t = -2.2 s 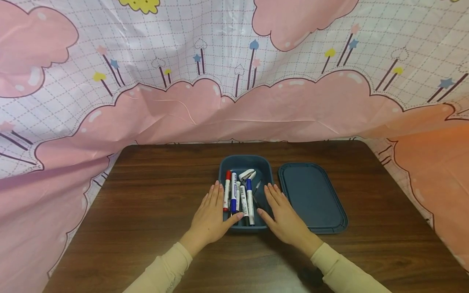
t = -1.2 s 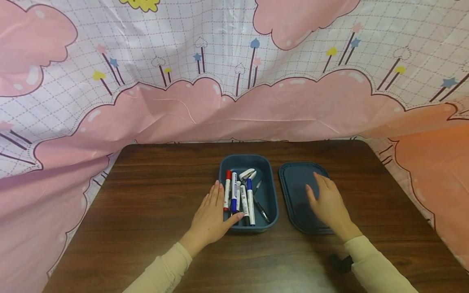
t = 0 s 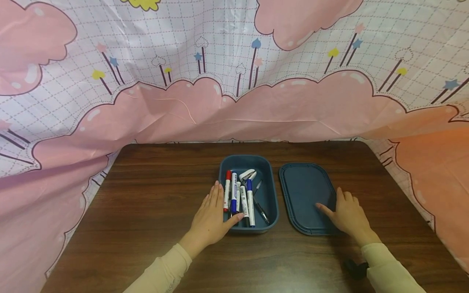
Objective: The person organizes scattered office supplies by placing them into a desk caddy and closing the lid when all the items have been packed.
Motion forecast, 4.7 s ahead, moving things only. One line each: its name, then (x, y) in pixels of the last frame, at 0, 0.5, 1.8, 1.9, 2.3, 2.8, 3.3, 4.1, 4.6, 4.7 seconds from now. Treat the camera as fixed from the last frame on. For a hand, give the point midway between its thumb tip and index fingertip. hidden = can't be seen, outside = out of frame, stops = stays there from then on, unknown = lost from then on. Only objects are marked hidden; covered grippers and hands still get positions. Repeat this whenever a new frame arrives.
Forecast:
dark blue plastic lid: (312, 198) (312, 198) (307, 198) (308, 197) (309, 194) (313, 187) (309, 174) stops
right hand: (329, 196) (328, 199) (326, 194) (326, 193) (328, 189) (333, 183) (328, 170) (322, 165) stops

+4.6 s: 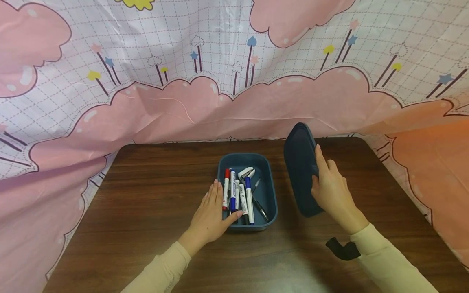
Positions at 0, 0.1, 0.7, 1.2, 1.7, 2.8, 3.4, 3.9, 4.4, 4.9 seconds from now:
dark blue plastic lid: (304, 169) (303, 170) (301, 170) (301, 166) (299, 166) (289, 161) (289, 160) (294, 165) (283, 166) (274, 167)
right hand: (316, 161) (316, 162) (313, 162) (315, 164) (309, 167) (296, 170) (293, 173) (287, 172) (312, 164) (304, 170)

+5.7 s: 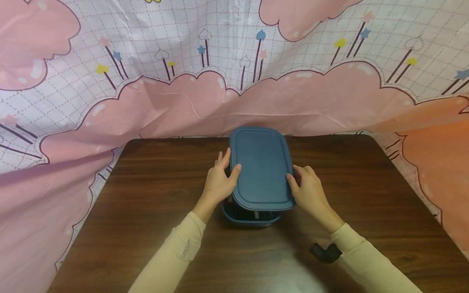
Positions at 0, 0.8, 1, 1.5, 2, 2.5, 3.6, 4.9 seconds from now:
dark blue plastic lid: (262, 168) (253, 183) stops
left hand: (238, 156) (229, 172) (230, 173) (229, 174) (229, 174) (229, 175) (240, 178) unknown
right hand: (293, 170) (282, 183) (282, 186) (280, 186) (280, 187) (279, 185) (269, 179) unknown

